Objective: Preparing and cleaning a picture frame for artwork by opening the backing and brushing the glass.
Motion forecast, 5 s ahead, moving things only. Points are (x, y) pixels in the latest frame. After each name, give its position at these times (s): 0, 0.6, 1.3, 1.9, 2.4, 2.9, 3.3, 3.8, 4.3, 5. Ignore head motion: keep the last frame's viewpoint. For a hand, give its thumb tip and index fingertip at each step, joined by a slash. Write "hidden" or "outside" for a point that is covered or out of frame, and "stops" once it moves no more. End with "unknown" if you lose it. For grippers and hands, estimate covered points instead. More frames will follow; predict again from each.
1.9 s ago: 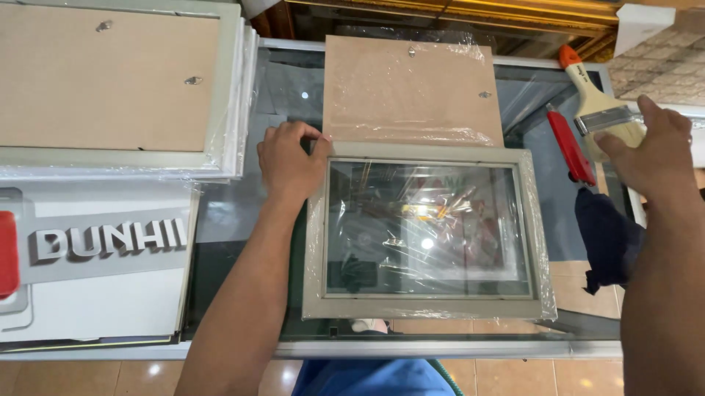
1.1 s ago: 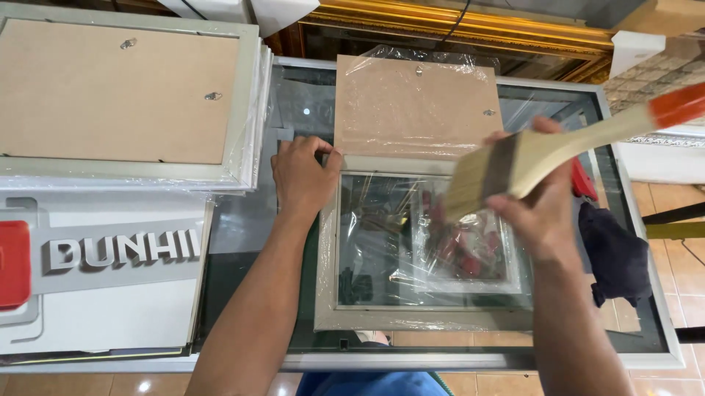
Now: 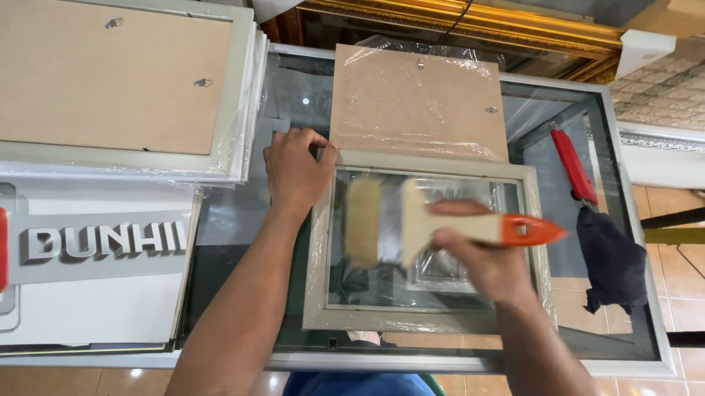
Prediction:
wide paintbrush with orange-tipped wooden handle: (427, 225) (514, 208) (462, 213) (381, 223) (442, 237) (488, 277) (483, 259) (533, 201) (546, 251) (630, 166)
right hand: (440, 237)/(435, 212) (531, 224)/(537, 195) (463, 235)/(438, 212) (403, 272)/(376, 238) (486, 279)/(464, 249) (566, 292)/(517, 267) (517, 298)/(499, 270) (533, 242)/(537, 208) (635, 286)/(582, 256) (653, 201)/(666, 177)

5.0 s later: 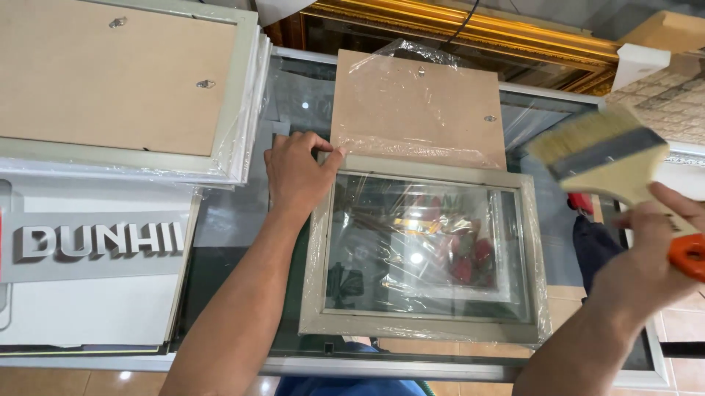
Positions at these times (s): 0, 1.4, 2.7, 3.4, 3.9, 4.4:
wide paintbrush with orange-tipped wooden handle: (628, 178) (553, 199) (465, 207) (441, 217) (448, 225) (581, 242)
right hand: (649, 213)/(662, 190) (601, 218)/(601, 202) (528, 201)/(516, 190) (505, 214)/(493, 197) (507, 217)/(499, 202) (668, 236)/(657, 225)

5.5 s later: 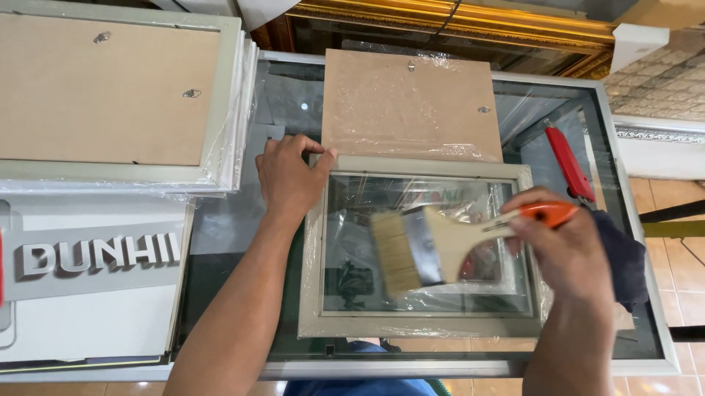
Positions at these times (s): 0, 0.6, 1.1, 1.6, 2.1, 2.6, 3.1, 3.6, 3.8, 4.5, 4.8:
wide paintbrush with orange-tipped wooden handle: (456, 239) (579, 251) (509, 247) (412, 225) (578, 219) (525, 204) (403, 216) (551, 211) (410, 214) (446, 214) (551, 214)
right hand: (517, 223)/(505, 214) (660, 219)/(644, 219) (579, 218)/(568, 211) (457, 219)/(455, 206) (664, 218)/(662, 207) (598, 198)/(592, 191) (444, 219)/(443, 204) (636, 200)/(645, 198) (461, 220)/(452, 203) (503, 213)/(498, 203) (629, 210)/(625, 199)

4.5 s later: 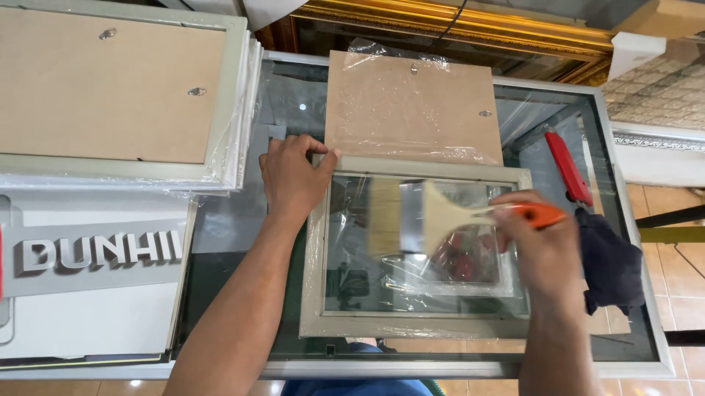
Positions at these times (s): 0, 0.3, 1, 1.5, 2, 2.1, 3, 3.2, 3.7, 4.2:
wide paintbrush with orange-tipped wooden handle: (445, 217) (549, 218) (519, 228) (408, 242) (562, 231) (480, 224) (411, 247) (499, 246) (419, 258) (587, 261)
right hand: (502, 217)/(497, 207) (626, 215)/(622, 204) (592, 219)/(578, 207) (448, 239)/(442, 225) (647, 221)/(636, 214) (537, 208)/(530, 207) (447, 236)/(443, 231) (569, 226)/(564, 220) (473, 237)/(466, 233) (658, 233)/(646, 232)

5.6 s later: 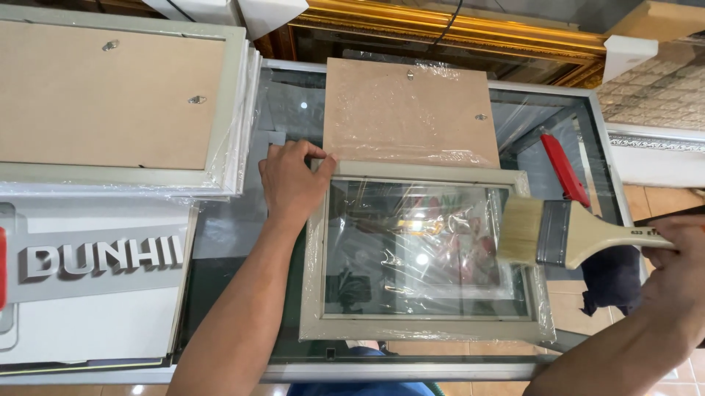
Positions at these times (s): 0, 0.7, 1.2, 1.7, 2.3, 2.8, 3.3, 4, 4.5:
wide paintbrush with orange-tipped wooden handle: (593, 234) (587, 228) (415, 228) (528, 215) (595, 238) (442, 234) (490, 235) (516, 248) (597, 256)
right hand: (666, 227)/(664, 221) (660, 224)/(656, 218) (467, 236)/(461, 217) (588, 204)/(583, 203) (666, 229)/(658, 223) (497, 222)/(488, 216) (547, 218)/(543, 215) (571, 226)/(562, 225) (663, 237)/(646, 240)

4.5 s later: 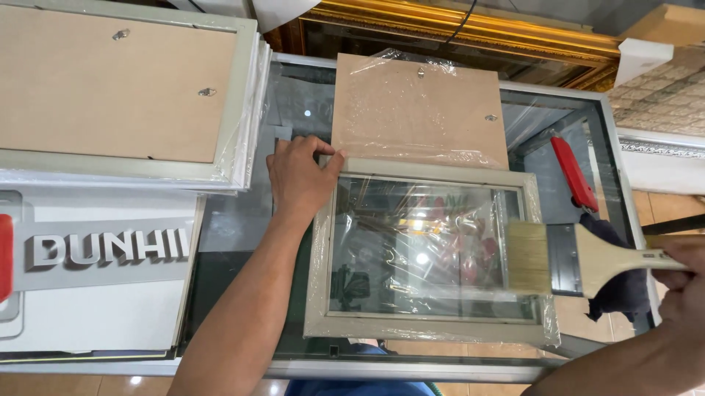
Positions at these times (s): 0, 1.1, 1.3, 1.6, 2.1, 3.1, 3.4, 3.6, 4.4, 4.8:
wide paintbrush with orange-tipped wooden handle: (603, 260) (456, 216) (456, 231) (588, 232) (466, 240) (597, 237) (431, 232) (490, 227) (508, 225) (508, 230)
right hand: (670, 243)/(654, 245) (509, 223)/(504, 212) (511, 228)/(505, 219) (661, 227)/(653, 223) (521, 229)/(511, 223) (673, 232)/(666, 226) (482, 224)/(474, 217) (550, 220)/(541, 213) (567, 220)/(559, 213) (565, 224)/(555, 221)

